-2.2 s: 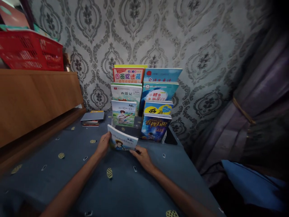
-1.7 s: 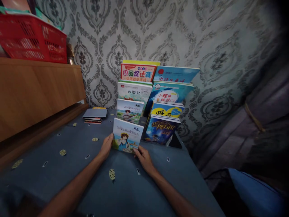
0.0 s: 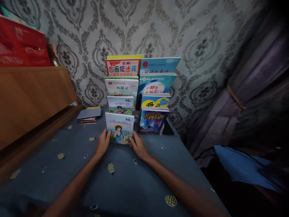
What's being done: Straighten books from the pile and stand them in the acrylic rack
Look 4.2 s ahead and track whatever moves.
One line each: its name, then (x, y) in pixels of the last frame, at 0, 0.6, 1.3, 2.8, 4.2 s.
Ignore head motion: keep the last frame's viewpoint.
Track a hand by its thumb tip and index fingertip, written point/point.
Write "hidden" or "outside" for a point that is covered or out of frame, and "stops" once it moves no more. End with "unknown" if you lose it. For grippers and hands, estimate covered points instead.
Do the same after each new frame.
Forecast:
light blue book with girl in straw hat: (120, 129) (118, 108) (119, 109) stops
left hand: (111, 131)/(111, 135) (108, 106)/(107, 111) (110, 108)/(109, 112) (110, 105)/(111, 107) (109, 103)/(110, 105)
right hand: (129, 137)/(126, 132) (129, 109)/(126, 106) (131, 108)/(128, 106) (131, 114)/(128, 107) (130, 116)/(129, 109)

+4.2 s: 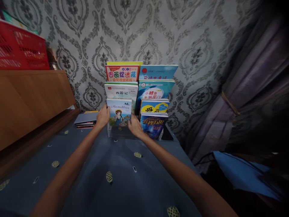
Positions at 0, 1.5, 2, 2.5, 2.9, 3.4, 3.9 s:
plain gray notebook: (86, 118) (86, 118) (86, 118) (87, 117) (88, 117) (87, 119) (86, 128)
left hand: (108, 107)/(109, 109) (105, 115)/(106, 114) (93, 122)/(90, 119) (95, 124)/(93, 121) (94, 122)/(93, 121) (92, 124)/(91, 125) (89, 135)/(91, 135)
right hand: (129, 120)/(128, 114) (129, 125)/(129, 116) (123, 155)/(118, 154) stops

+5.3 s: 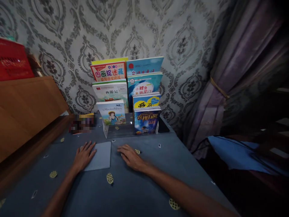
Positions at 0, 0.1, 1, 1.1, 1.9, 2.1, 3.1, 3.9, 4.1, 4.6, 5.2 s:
plain gray notebook: (97, 156) (100, 158) (120, 168) (121, 168) (120, 166) stops
left hand: (94, 150)/(95, 143) (97, 151)/(99, 144) (120, 161)/(123, 153) (117, 160)/(120, 152) (123, 160)/(125, 152) (134, 163)/(136, 155) (109, 164)/(110, 154) (105, 176)/(106, 165) (109, 167)/(109, 158) (118, 164)/(120, 156) (141, 168)/(144, 161)
right hand: (122, 154)/(116, 152) (122, 154)/(116, 151) (125, 164)/(119, 156) (125, 164)/(119, 156) (132, 141)/(128, 143) (137, 136)/(131, 140) (128, 157)/(124, 154) (128, 158)/(124, 155) (128, 157)/(124, 156) (130, 149)/(126, 150) (135, 139)/(130, 142)

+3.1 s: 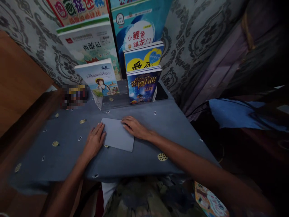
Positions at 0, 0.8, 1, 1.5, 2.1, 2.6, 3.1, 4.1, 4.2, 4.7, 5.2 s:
plain gray notebook: (116, 134) (116, 134) (116, 134) (116, 134) (115, 133) (115, 133) (111, 147) (117, 131) stops
left hand: (105, 133)/(105, 124) (101, 143)/(102, 134) (104, 136)/(104, 128) (113, 132)/(115, 125) (135, 134)/(138, 127) (130, 153)/(136, 140) (119, 173)/(121, 152) (103, 120)/(103, 117) (104, 121)/(106, 118) (108, 123)/(110, 118) (115, 121)/(119, 115)
right hand: (123, 125)/(119, 124) (123, 126)/(119, 124) (123, 126)/(119, 125) (124, 118)/(121, 120) (129, 108)/(124, 112) (124, 117)/(121, 120) (118, 134)/(114, 132) (136, 103)/(129, 111) (130, 108)/(126, 114) (127, 120)/(122, 118) (131, 112)/(130, 105)

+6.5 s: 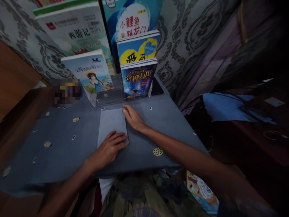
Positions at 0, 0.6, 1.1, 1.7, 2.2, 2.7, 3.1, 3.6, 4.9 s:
plain gray notebook: (112, 128) (113, 128) (113, 128) (114, 127) (118, 129) (117, 129) (118, 128) (120, 124) (110, 117)
left hand: (118, 146)/(129, 144) (103, 121)/(107, 115) (97, 141)/(104, 134) (120, 152)/(129, 144) (122, 140)/(128, 133) (110, 125)/(107, 118) (104, 119)/(99, 112) (104, 105)/(110, 110) (82, 104)/(101, 112)
right hand: (123, 110)/(120, 107) (123, 112)/(120, 109) (123, 113)/(120, 110) (123, 113)/(119, 111) (121, 117)/(118, 113) (116, 126)/(116, 117) (117, 125)/(116, 117) (123, 114)/(123, 104) (125, 116)/(124, 100)

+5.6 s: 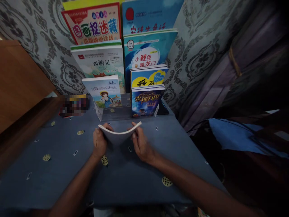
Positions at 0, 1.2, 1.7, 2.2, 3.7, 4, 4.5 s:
plain gray notebook: (119, 136) (112, 138) (109, 142) (108, 132) (102, 86) (102, 87) (105, 91)
left hand: (97, 127)/(112, 135) (95, 141)/(100, 147) (92, 142)/(98, 153) (89, 131)/(94, 140) (82, 87)/(88, 95) (83, 86)/(89, 93) (89, 88)/(91, 95)
right hand: (133, 135)/(131, 121) (131, 137)/(128, 124) (127, 143)/(123, 129) (124, 134)/(120, 123) (116, 93)/(114, 89) (116, 93)/(115, 89) (116, 96)/(116, 91)

